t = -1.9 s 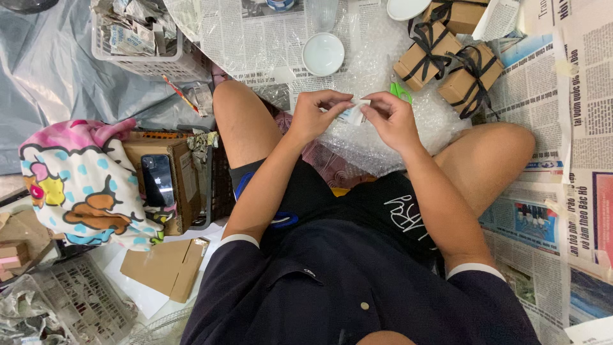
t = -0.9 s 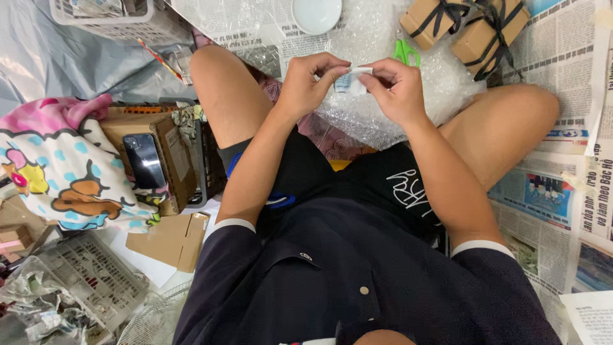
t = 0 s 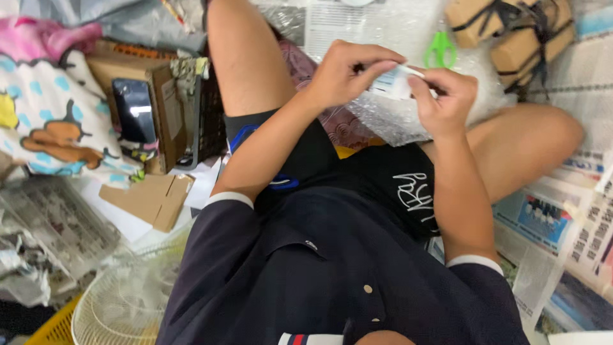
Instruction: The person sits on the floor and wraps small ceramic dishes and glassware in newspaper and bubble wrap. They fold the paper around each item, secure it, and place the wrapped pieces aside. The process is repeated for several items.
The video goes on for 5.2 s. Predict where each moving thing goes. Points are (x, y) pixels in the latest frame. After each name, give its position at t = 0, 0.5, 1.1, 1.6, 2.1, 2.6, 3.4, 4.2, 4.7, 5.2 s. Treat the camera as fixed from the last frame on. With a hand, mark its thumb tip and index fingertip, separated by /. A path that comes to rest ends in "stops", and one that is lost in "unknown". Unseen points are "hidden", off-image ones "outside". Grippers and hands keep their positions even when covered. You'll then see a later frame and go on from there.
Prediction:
small folded white and blue newspaper piece: (394, 80) (299, 56) hidden hidden hidden hidden hidden hidden hidden hidden
newspaper sheet with green print and red headline: hidden hidden hidden hidden outside outside outside outside (418, 2) (423, 12)
left hand: (393, 65)/(400, 57) (286, 58)/(283, 44) outside outside outside outside outside outside outside (373, 7)/(381, 2)
right hand: (413, 76)/(415, 73) (387, 94)/(386, 53) (365, 59)/(361, 30) (386, 20)/outside outside outside outside outside (466, 5)/outside (473, 10)/outside

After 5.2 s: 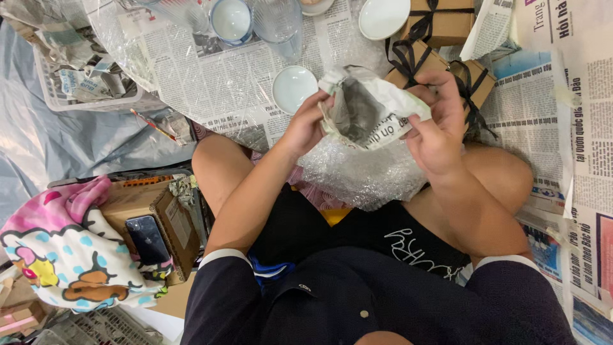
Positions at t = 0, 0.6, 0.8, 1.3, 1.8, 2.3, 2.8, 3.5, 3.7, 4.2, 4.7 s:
newspaper sheet with green print and red headline: (369, 110) (375, 117) (377, 126) (398, 128) (428, 100) (421, 119) (396, 125) (395, 88) (387, 120) (387, 63) (325, 54)
small clear glass: (352, 110) (343, 97) (347, 101) (339, 97) (327, 102) (238, 68) (238, 64) hidden hidden hidden hidden
left hand: (326, 104)/(333, 93) (308, 90)/(331, 84) (334, 97)/(341, 90) (338, 97)/(327, 79) (333, 86)/(339, 71) (260, 67)/(240, 42) (251, 75)/(235, 48) (303, 105)/(275, 60) (352, 116)/(362, 86) (317, 81)/(322, 83) (300, 79)/(314, 76)
right hand: (409, 116)/(424, 78) (431, 116)/(453, 75) (422, 121)/(433, 86) (468, 111)/(477, 73) (517, 56)/(525, 31) (495, 81)/(486, 77) (439, 89)/(440, 78) (430, 94)/(430, 75) (396, 138)/(404, 116) (452, 55)/(457, 44) (367, 94)/(366, 64)

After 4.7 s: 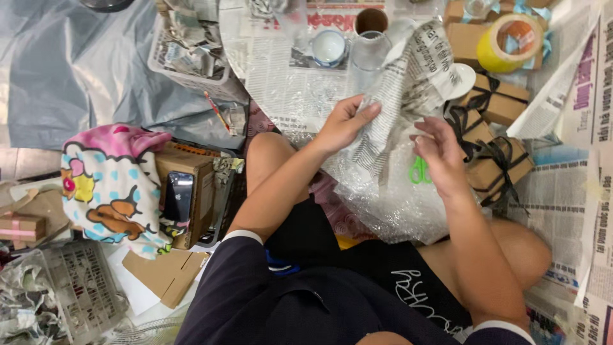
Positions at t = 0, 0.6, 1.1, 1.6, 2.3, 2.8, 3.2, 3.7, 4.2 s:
newspaper sheet with green print and red headline: (402, 96) (404, 117) (409, 132) (369, 173) (328, 203) (343, 191) (355, 197) (364, 198) (364, 196)
dark blue smartphone: (178, 196) (178, 196) (178, 196) (178, 196) (184, 186) (165, 189) (131, 167) (127, 157) (121, 158)
left hand: (376, 107)/(385, 110) (382, 123)/(394, 123) (398, 140)/(411, 135) (227, 180)/(223, 177) (198, 193)/(172, 186) (151, 205)/(166, 181) (140, 185)/(134, 170) (135, 179)/(126, 153) (134, 182)/(122, 156)
right hand: (421, 139)/(427, 119) (406, 144)/(405, 141) (406, 147)/(389, 138) (391, 174)/(388, 163) (350, 213)/(346, 201) (361, 200)/(357, 195) (373, 205)/(370, 197) (378, 209)/(379, 195) (377, 206)/(377, 192)

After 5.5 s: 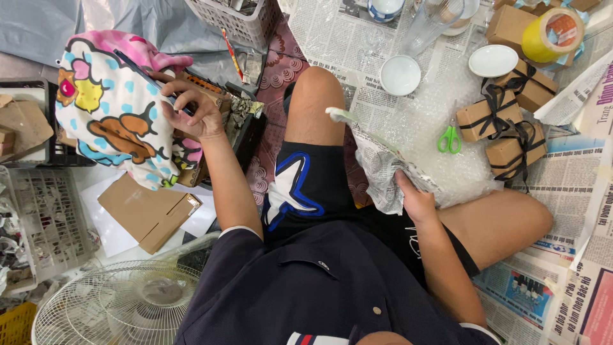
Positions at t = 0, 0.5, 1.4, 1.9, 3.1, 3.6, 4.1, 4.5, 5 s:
newspaper sheet with green print and red headline: (383, 161) (383, 162) (378, 165) (385, 160) (440, 101) (420, 139) (422, 139) (421, 139) (415, 149)
dark blue smartphone: (153, 81) (160, 82) (176, 95) (197, 107) (210, 118) stops
left hand: (163, 106)/(151, 74) (165, 106)/(157, 75) (191, 106)/(159, 95) (210, 116)/(186, 104) (387, 109)/(388, 101) (385, 118)/(389, 112) (376, 100)/(388, 89) (385, 106)/(385, 101) (408, 140)/(414, 134)
right hand: (399, 174)/(398, 162) (395, 174)/(393, 164) (394, 180)/(390, 175) (400, 174)/(395, 169) (446, 142)/(449, 138) (446, 145)/(451, 142) (450, 143)/(485, 121) (459, 145)/(464, 141) (421, 159)/(433, 146)

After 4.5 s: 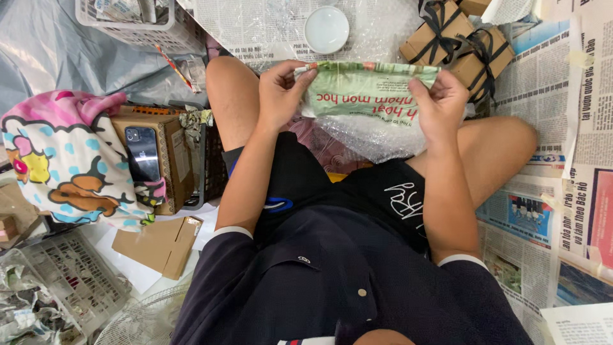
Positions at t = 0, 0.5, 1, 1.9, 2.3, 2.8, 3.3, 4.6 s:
newspaper sheet with green print and red headline: (366, 91) (357, 107) (371, 112) (357, 80) (358, 84) (369, 99) (360, 107) (365, 110)
left hand: (313, 70)/(313, 64) (347, 101)/(349, 92) (336, 101)/(336, 94) (333, 84)/(333, 78) (331, 82)/(332, 74) (324, 93)/(336, 88) (320, 85)/(334, 86) (321, 98)/(323, 99)
right hand: (411, 82)/(415, 76) (370, 115)/(376, 97) (414, 83)/(415, 76) (383, 109)/(392, 77) (374, 105)/(375, 90) (392, 95)/(393, 89) (389, 94)/(393, 67) (399, 102)/(388, 102)

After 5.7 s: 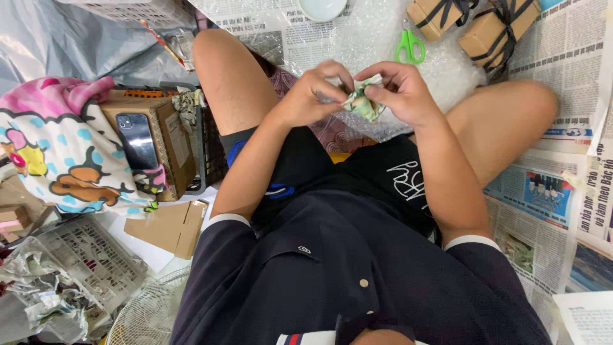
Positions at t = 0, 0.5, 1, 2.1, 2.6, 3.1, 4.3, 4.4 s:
newspaper sheet with green print and red headline: (365, 99) (355, 92) (346, 77) outside hidden hidden hidden hidden
left hand: (347, 112)/(351, 105) (342, 91)/(351, 78) (343, 74)/(337, 69) outside outside outside outside outside
right hand: (366, 91)/(359, 78) (366, 70)/(368, 56) (352, 85)/(353, 82) (328, 75)/(305, 71) outside outside outside outside

